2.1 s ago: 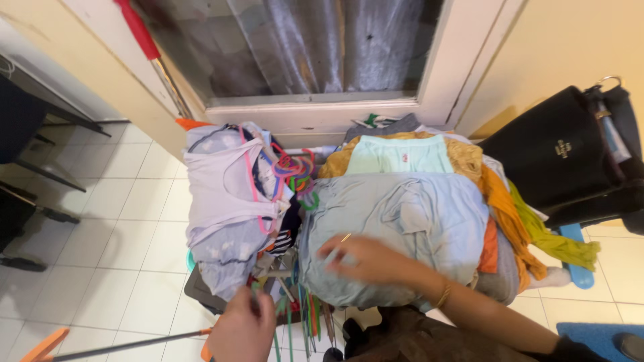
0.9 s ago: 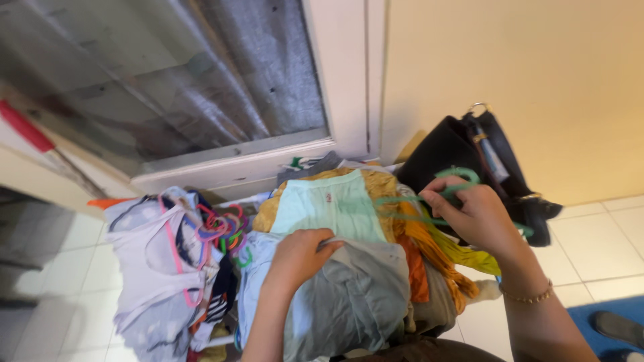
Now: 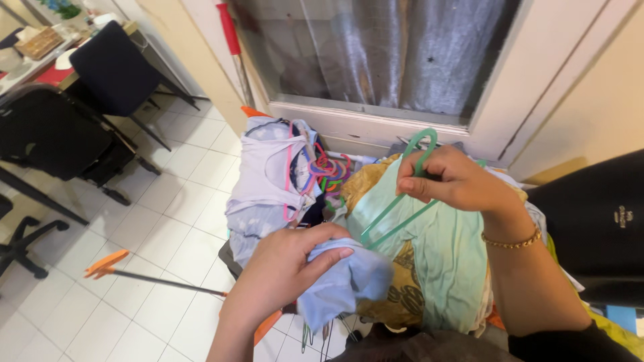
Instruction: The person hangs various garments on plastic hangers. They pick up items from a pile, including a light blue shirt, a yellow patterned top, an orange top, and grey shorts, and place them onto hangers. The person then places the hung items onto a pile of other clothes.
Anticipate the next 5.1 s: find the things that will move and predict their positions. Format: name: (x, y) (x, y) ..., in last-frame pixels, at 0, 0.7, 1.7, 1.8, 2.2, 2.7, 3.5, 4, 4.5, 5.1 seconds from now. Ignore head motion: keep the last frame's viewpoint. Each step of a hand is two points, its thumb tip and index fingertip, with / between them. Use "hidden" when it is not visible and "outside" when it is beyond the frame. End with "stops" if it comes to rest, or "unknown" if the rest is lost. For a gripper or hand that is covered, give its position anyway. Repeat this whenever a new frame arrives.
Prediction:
light blue shirt: (342, 282) (334, 286) (270, 296) (262, 291) (255, 262) (247, 337) (175, 327) (194, 179) (266, 177) (266, 177)
teal green plastic hanger: (402, 196) (323, 207) (230, 310) (220, 287) (142, 289) (198, 310) (149, 308) (233, 130) (294, 162) (294, 162)
left hand: (347, 255)/(344, 246) (308, 255)/(294, 249) outside/(192, 328) (180, 343)/(182, 311) (141, 308)/(138, 294) (201, 328)/(198, 313) (109, 330)/(95, 317) (244, 296)/(242, 293) (325, 303)/(318, 301) (314, 299)/(307, 300)
right hand: (406, 185)/(410, 195) (302, 238)/(306, 227) (296, 231)/(289, 219) (300, 229)/(296, 215) (267, 258)/(251, 238) (189, 328)/(181, 306) (149, 316)/(131, 295) (245, 142)/(253, 128) (337, 191)/(342, 178) (348, 229)/(350, 212)

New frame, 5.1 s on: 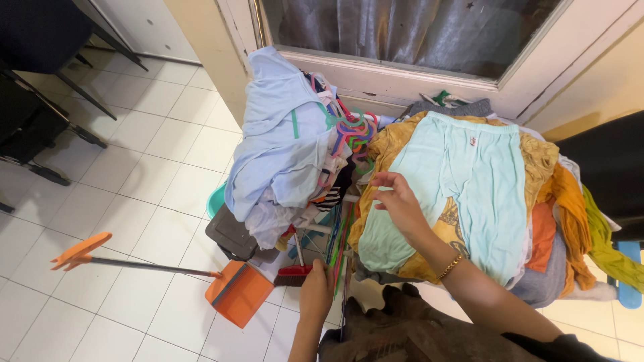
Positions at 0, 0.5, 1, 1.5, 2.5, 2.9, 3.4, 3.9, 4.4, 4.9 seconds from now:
mint green pants: (458, 181) (458, 181) (458, 181) (459, 190) (481, 194) (490, 212) (223, 52) (288, 110) stops
lime green plastic hanger: (337, 269) (322, 252) (449, 141) (618, 112) (506, 141) (480, 141) outside (351, 118) (347, 113) (347, 113)
left hand: (332, 268)/(325, 271) (305, 279)/(295, 279) (449, 240)/(463, 201) (445, 131)/(464, 112) (457, 162)/(446, 156) (438, 172)/(455, 164) (186, 189)/(109, 174) (340, 254)/(334, 248) (340, 251)/(331, 251) (302, 244)/(292, 245)
right hand: (379, 192)/(378, 175) (342, 238)/(344, 245) (467, 162)/(456, 153) (625, 131)/(615, 128) (521, 153)/(516, 157) (479, 155)/(490, 151) outside (356, 142)/(358, 133) (385, 205)/(384, 190) (350, 271)/(345, 250)

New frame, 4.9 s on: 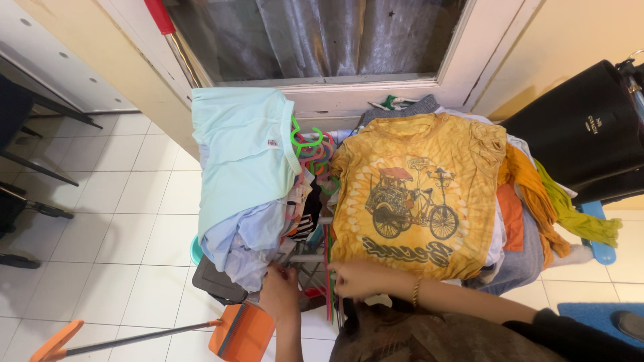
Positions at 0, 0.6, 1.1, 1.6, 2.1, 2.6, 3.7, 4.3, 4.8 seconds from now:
yellow printed T-shirt: (418, 196) (418, 196) (418, 196) (418, 196) (404, 192) (435, 175) (460, 201) (490, 199) (396, 231)
pink plastic hanger: hidden hidden (329, 291) (438, 150) (482, 122) (419, 110) (445, 132) (472, 136) (348, 145)
left hand: (290, 269)/(281, 272) (325, 266)/(321, 260) (306, 251)/(309, 260) (391, 158)/(386, 153) (371, 115)/(357, 112) (398, 118)/(391, 93) (432, 152)/(430, 134) (447, 164)/(443, 147) (273, 231)/(254, 219)
right hand: (339, 286)/(331, 266) (344, 288)/(344, 267) (319, 284)/(317, 282) (457, 158)/(450, 154) (506, 126)/(502, 136) (427, 111)/(428, 119) (479, 146)/(483, 113) (465, 140)/(459, 137) (373, 138)/(370, 139)

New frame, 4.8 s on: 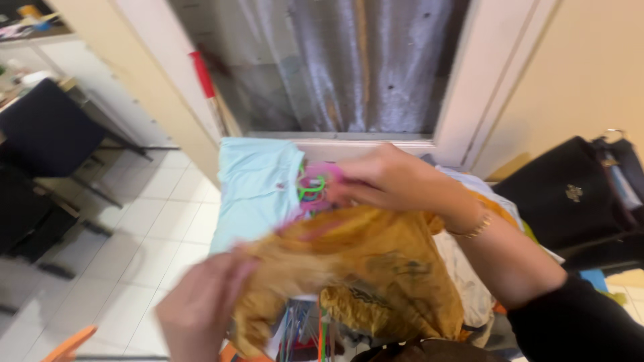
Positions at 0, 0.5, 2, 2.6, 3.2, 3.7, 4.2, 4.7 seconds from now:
yellow printed T-shirt: (352, 271) (120, 184) (247, 188) stops
pink plastic hanger: (317, 196) (253, 123) (290, 184) stops
white patterned pants: (463, 261) (463, 261) (463, 261) (458, 210) (476, 225) (466, 248) (460, 249) (425, 263)
orange plastic hanger: (323, 340) (323, 340) (357, 262) (526, 164) (425, 154) (470, 176) (432, 196) (399, 229)
left hand: (250, 259)/(235, 247) (269, 333)/(266, 320) (384, 257)/(373, 253) (400, 192)/(406, 180) (423, 236)/(435, 223) (420, 245)/(442, 247) (386, 239)/(390, 222) (332, 260)/(329, 255)
right hand: (337, 192)/(337, 193) (260, 114)/(254, 114) (385, 272)/(376, 266) (557, 165)/(543, 164) (452, 158)/(451, 164) (470, 175)/(465, 186) (476, 185)/(471, 196) (445, 222)/(446, 214)

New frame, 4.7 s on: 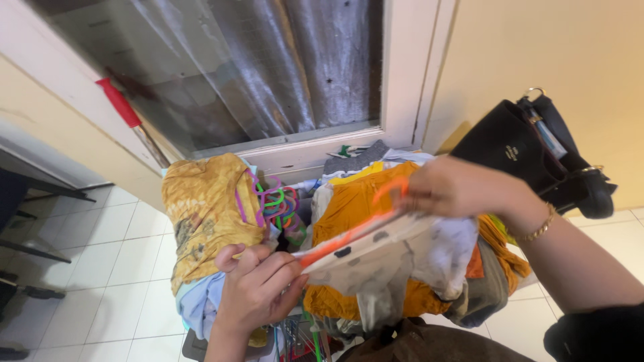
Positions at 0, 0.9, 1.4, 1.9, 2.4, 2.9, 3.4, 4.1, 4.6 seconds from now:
white patterned pants: (387, 256) (140, 267) (197, 198) stops
orange plastic hanger: (362, 226) (147, 183) (234, 188) stops
orange long-sleeved top: (367, 216) (367, 216) (367, 216) (367, 216) (367, 216) (367, 216) (367, 216) (404, 230) (405, 238)
teal green plastic hanger: hidden hidden hidden hidden (298, 353) (329, 343) (418, 257) (461, 121) (411, 123)
left hand: (304, 272)/(299, 268) outside (299, 327)/(297, 319) (303, 317)/(299, 319) (278, 335)/(272, 340) (294, 287)/(283, 293) (337, 207)/(329, 207) (367, 198)/(370, 190) (382, 219)/(381, 207)
right hand: (401, 212)/(402, 202) (174, 179)/(187, 194) (269, 206)/(267, 205) (340, 253)/(333, 242) (318, 294)/(313, 287) (315, 341)/(306, 313) (430, 242)/(415, 246) (481, 123)/(475, 121) (428, 138)/(425, 132)

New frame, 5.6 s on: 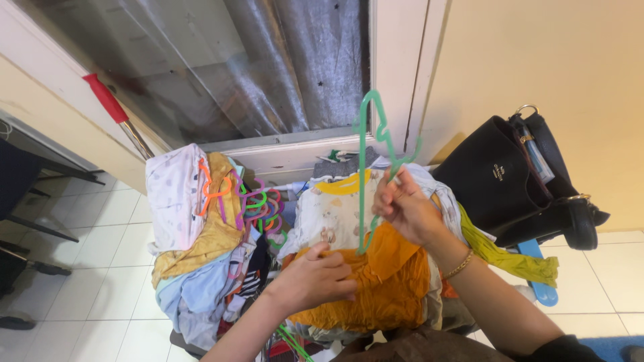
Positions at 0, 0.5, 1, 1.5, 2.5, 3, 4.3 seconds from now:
orange long-sleeved top: (367, 282) (375, 293) (371, 289) (380, 303) (345, 308) (343, 307) (426, 202)
teal green plastic hanger: (377, 169) (356, 193) (382, 150) (332, 204) (337, 272) (352, 275) (511, 90)
left hand: (352, 299)/(344, 291) (325, 293)/(345, 297) (328, 311)/(326, 302) (334, 320)/(331, 309) (286, 316)/(280, 304) (286, 311)/(298, 299) (321, 254)/(314, 222)
right hand: (390, 184)/(388, 176) (366, 211)/(363, 201) (378, 182)/(375, 164) (342, 237)/(337, 216) (378, 267)/(374, 263) (386, 284)/(367, 278) (547, 67)/(531, 79)

